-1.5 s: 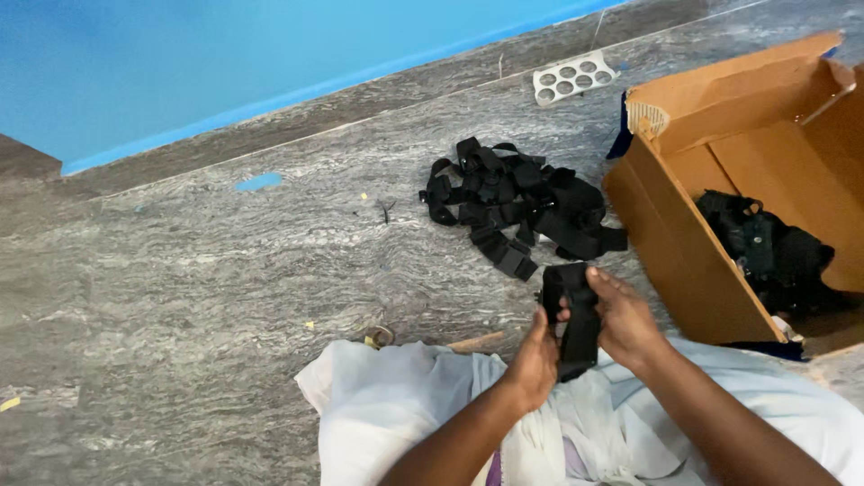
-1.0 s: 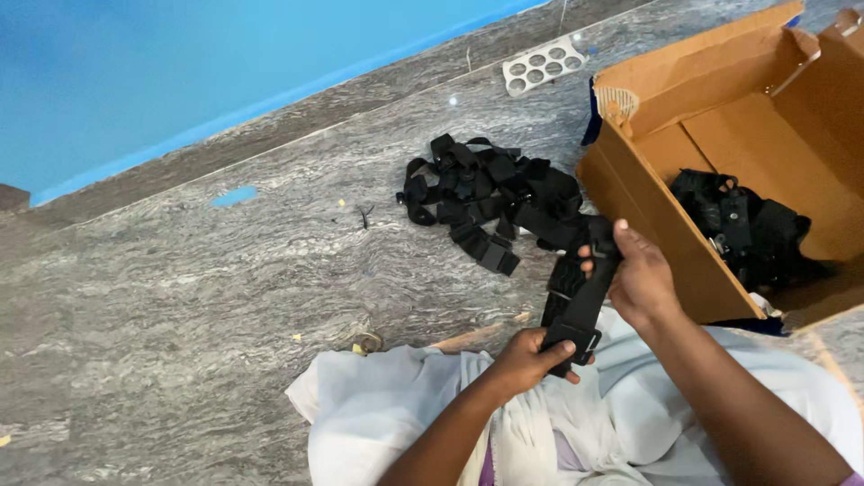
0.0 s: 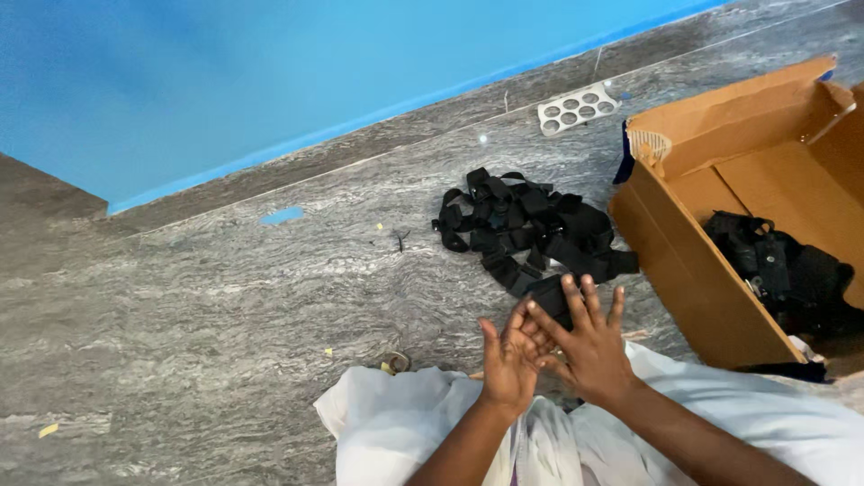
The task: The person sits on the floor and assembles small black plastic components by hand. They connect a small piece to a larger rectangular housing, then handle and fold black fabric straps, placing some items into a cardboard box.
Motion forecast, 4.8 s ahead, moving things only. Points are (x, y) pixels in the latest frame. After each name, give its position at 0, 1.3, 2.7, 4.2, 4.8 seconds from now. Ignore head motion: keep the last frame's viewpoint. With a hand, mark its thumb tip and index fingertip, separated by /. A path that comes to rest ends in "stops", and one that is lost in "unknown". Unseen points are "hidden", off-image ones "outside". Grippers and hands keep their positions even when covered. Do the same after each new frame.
black elastic strap with buckles: (549, 300) (528, 330) (536, 338) (526, 322) (530, 322)
left hand: (476, 320)/(538, 294) (496, 316)/(531, 297) (538, 328)/(573, 327) (521, 305)/(524, 286) (482, 290)/(520, 291)
right hand: (534, 359)/(531, 307) (533, 374)/(534, 312) (548, 340)/(571, 281) (560, 295)/(539, 294) (554, 317)/(549, 340)

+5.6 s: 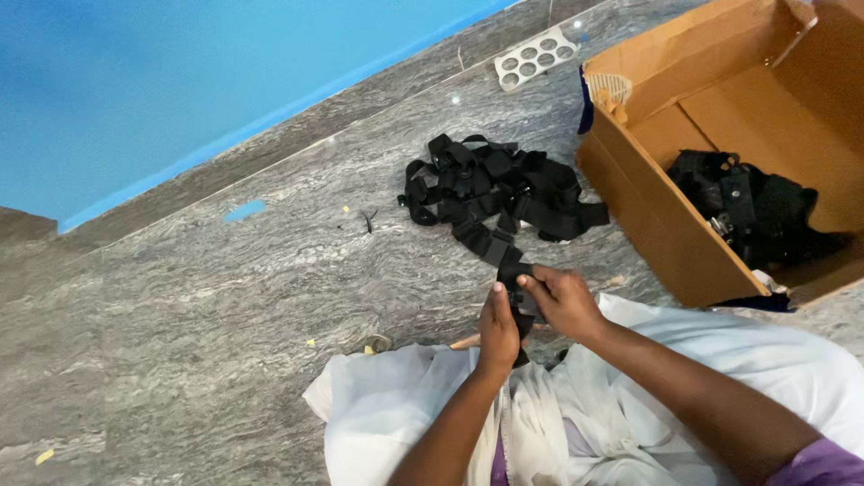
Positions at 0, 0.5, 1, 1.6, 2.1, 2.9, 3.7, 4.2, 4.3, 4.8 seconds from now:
black elastic strap with buckles: (520, 297) (517, 283) (528, 285) (501, 295) (544, 257) outside (798, 209) stops
black elastic strap with mount: (486, 231) (486, 231) (486, 231) (486, 231) (486, 231) (486, 231) (486, 231) (470, 244) (465, 243) (462, 253)
left hand: (497, 283)/(521, 290) (524, 297)/(511, 281) (513, 287)/(512, 274) (462, 269)/(480, 276) (547, 299)/(546, 299) (487, 272)/(489, 266) (375, 268)/(381, 263) (391, 261)/(399, 258) (388, 261)/(398, 257) (435, 274)/(441, 265)
right hand: (521, 281)/(530, 289) (523, 282)/(527, 286) (532, 272)/(531, 284) (501, 313)/(499, 289) (560, 234)/(560, 255) outside (573, 231)/(570, 221) (478, 290)/(468, 266) (481, 290)/(469, 267) (475, 291)/(483, 266)

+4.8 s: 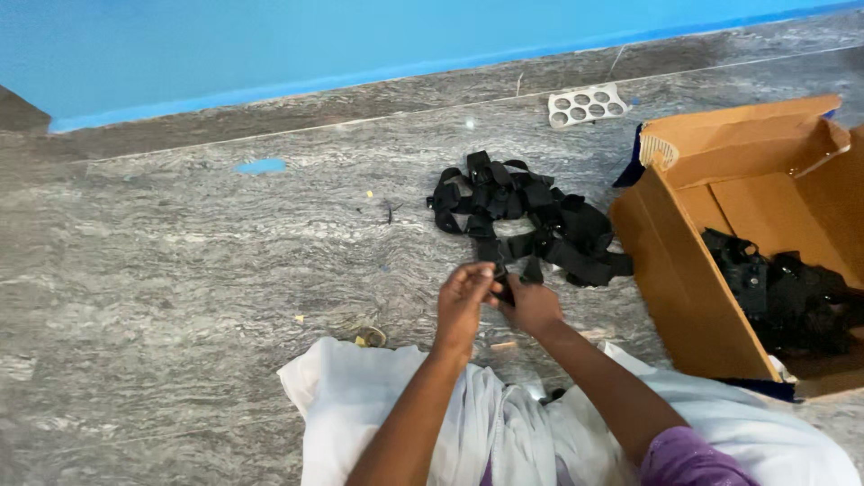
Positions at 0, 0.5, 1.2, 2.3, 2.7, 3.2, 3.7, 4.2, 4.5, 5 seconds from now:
black elastic strap with mount: (505, 262) (553, 271) (559, 327) (522, 337) (530, 335) stops
small black plastic connector: hidden hidden (542, 276) (554, 279) (565, 295) (575, 324) (551, 310) (561, 317) stops
left hand: (491, 274)/(496, 267) outside outside (515, 335)/(507, 328) (534, 325)/(518, 299) (573, 334)/(571, 315) (550, 316)/(548, 303) (556, 322)/(553, 307) stops
right hand: (499, 305)/(511, 281) (571, 261)/(563, 250) (580, 316)/(574, 313) (555, 305)/(547, 285) (567, 304)/(567, 289) (589, 320)/(580, 313) (584, 330)/(583, 306) (574, 333)/(574, 306) (560, 332)/(579, 317) (573, 330)/(579, 321)

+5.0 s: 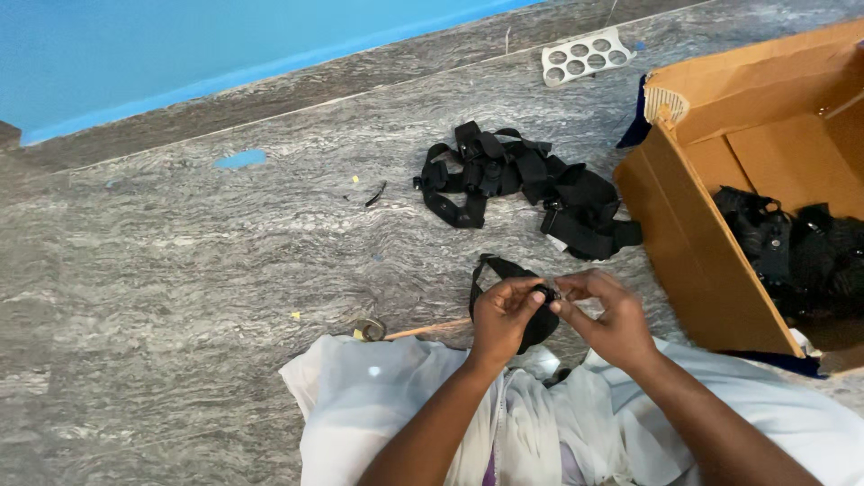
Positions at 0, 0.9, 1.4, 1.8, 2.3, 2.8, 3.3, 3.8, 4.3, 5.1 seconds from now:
black elastic strap with mount: (521, 309) (521, 309) (521, 309) (521, 309) (521, 309) (521, 309) (524, 298) (527, 283) (550, 310) (562, 361)
small black plastic connector: (547, 293) (548, 292) (552, 293) (547, 289) (543, 286) (544, 296) (823, 225) hidden hidden hidden
left hand: (541, 295)/(541, 282) (542, 297)/(542, 284) (547, 298)/(546, 284) (539, 290)/(540, 275) (532, 283)/(533, 270) (538, 287)/(535, 292) (538, 351)/(522, 316) (532, 295)/(520, 291) (522, 287)/(538, 272) (568, 351)/(546, 334)
right hand: (559, 303)/(566, 293) (557, 305)/(565, 297) (559, 304)/(565, 296) (545, 308)/(560, 304) (551, 304)/(553, 279) (549, 296)/(542, 295) (801, 222)/(822, 226) (779, 231)/(783, 230) (563, 343)/(560, 306) (562, 353)/(575, 358)

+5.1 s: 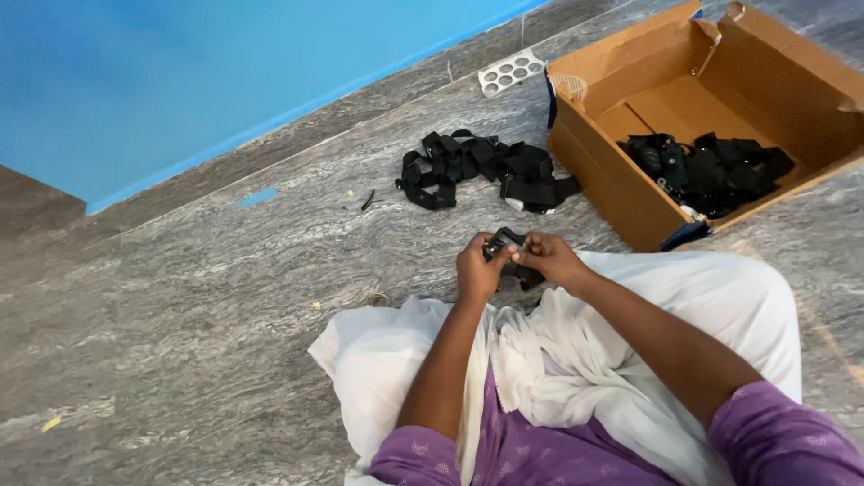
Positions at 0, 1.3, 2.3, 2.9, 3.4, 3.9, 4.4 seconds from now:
black elastic strap with mount: (512, 257) (517, 228) (493, 236) (494, 241) (512, 247) (517, 250) (569, 215)
left hand: (513, 245)/(497, 242) (509, 226)/(499, 212) (481, 218)/(473, 212) (493, 225)/(488, 231) (496, 229)/(500, 218) (495, 229)/(499, 225) (538, 260)/(536, 264)
right hand: (513, 257)/(525, 260) (518, 214)/(519, 228) (523, 215)/(531, 220) (504, 228)/(498, 226) (516, 214)/(516, 231) (513, 213)/(507, 213) (587, 154)/(582, 150)

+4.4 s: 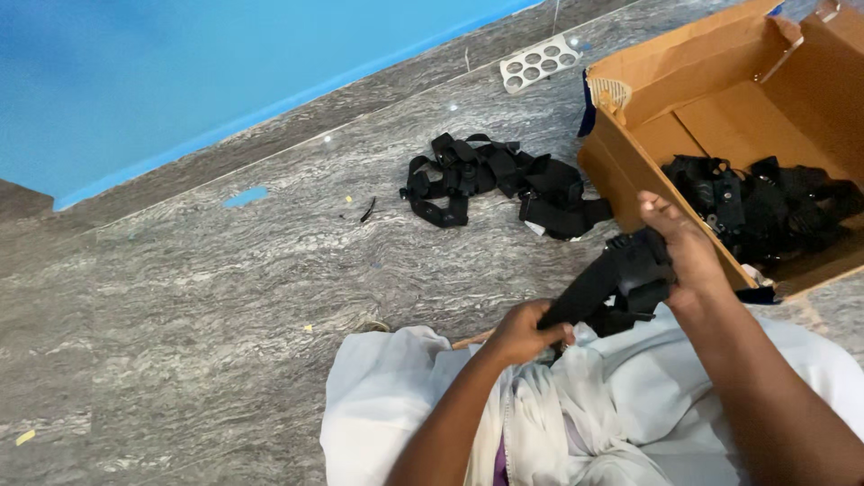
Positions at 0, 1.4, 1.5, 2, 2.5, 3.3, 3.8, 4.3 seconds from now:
black elastic strap with mount: (617, 282) (527, 281) (535, 284) (506, 281) (505, 273) (517, 272) (465, 271) (571, 300)
left hand: (572, 329)/(569, 330) (525, 283)/(514, 279) (537, 289)/(543, 287) (488, 280)/(540, 276) (442, 289)/(513, 282) (438, 282)/(520, 255) (410, 275)/(453, 238) (566, 321)/(578, 314)
right hand: (649, 208)/(642, 199) (559, 255)/(551, 250) (567, 254)/(559, 250) (514, 303)/(523, 252) (514, 313)/(529, 253) (522, 300)/(536, 260) (509, 333)/(507, 330) (581, 244)/(553, 244)

